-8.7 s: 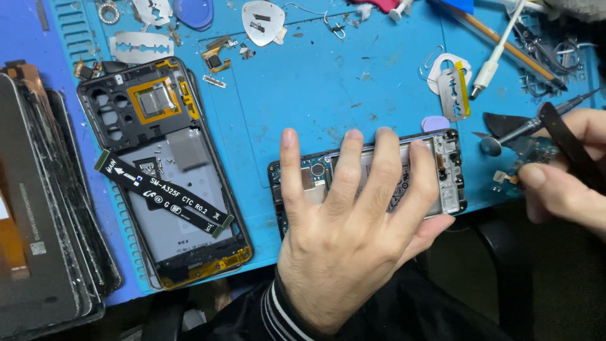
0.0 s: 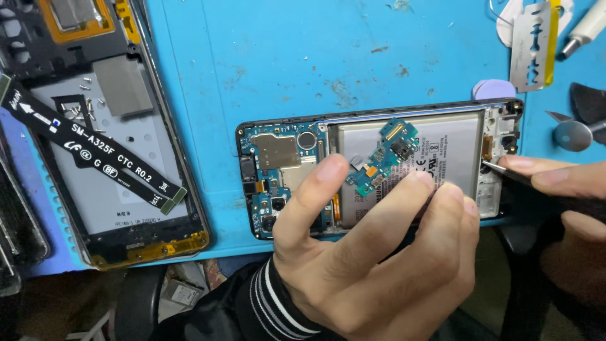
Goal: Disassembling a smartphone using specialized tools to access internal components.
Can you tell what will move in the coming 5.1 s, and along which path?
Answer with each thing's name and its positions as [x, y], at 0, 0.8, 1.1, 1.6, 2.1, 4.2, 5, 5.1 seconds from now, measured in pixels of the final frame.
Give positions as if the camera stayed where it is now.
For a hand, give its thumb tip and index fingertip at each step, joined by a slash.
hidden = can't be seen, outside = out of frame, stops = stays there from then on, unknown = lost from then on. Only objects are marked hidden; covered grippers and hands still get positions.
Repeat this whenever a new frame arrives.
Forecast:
black tweezers: hidden [551, 189] [550, 187] [544, 199] [530, 206] [557, 192] [548, 191] [553, 191]
left hand: [457, 219]/[466, 217] [455, 220]/[464, 219] [456, 222]/[463, 220] [468, 216]/[478, 208] [502, 250]/[470, 186] [449, 229]/[461, 206] [449, 221]/[461, 204] [450, 218]/[461, 205]

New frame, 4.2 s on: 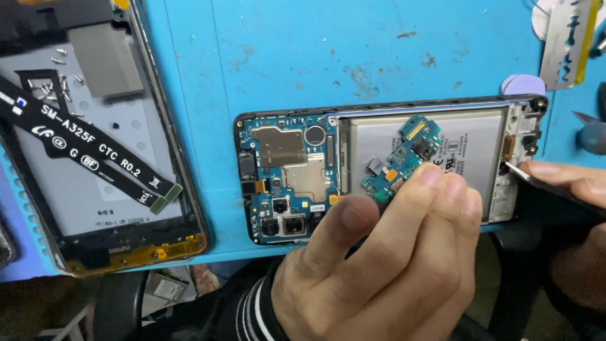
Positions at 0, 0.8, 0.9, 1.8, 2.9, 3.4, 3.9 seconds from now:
left hand: [466, 230]/[478, 206] [466, 221]/[477, 203] [466, 218]/[476, 205] [470, 214]/[479, 205] [473, 210]/[480, 204] [465, 217]/[473, 204] [472, 213]/[477, 206]
right hand: [590, 225]/[572, 191] [451, 217]/[463, 193] outside/[579, 194] unknown

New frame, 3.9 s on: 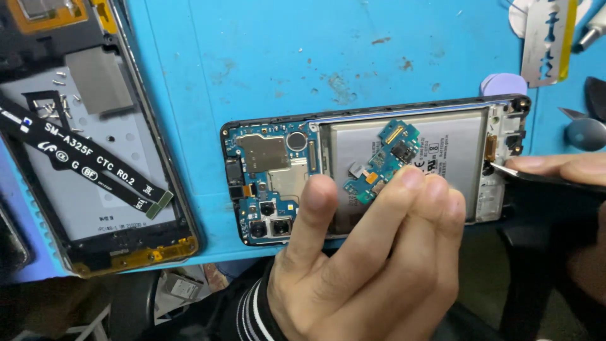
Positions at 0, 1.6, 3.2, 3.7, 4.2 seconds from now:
left hand: [456, 212]/[461, 206] [447, 224]/[462, 198] stops
right hand: [583, 210]/[563, 178] outside/[554, 173] unknown

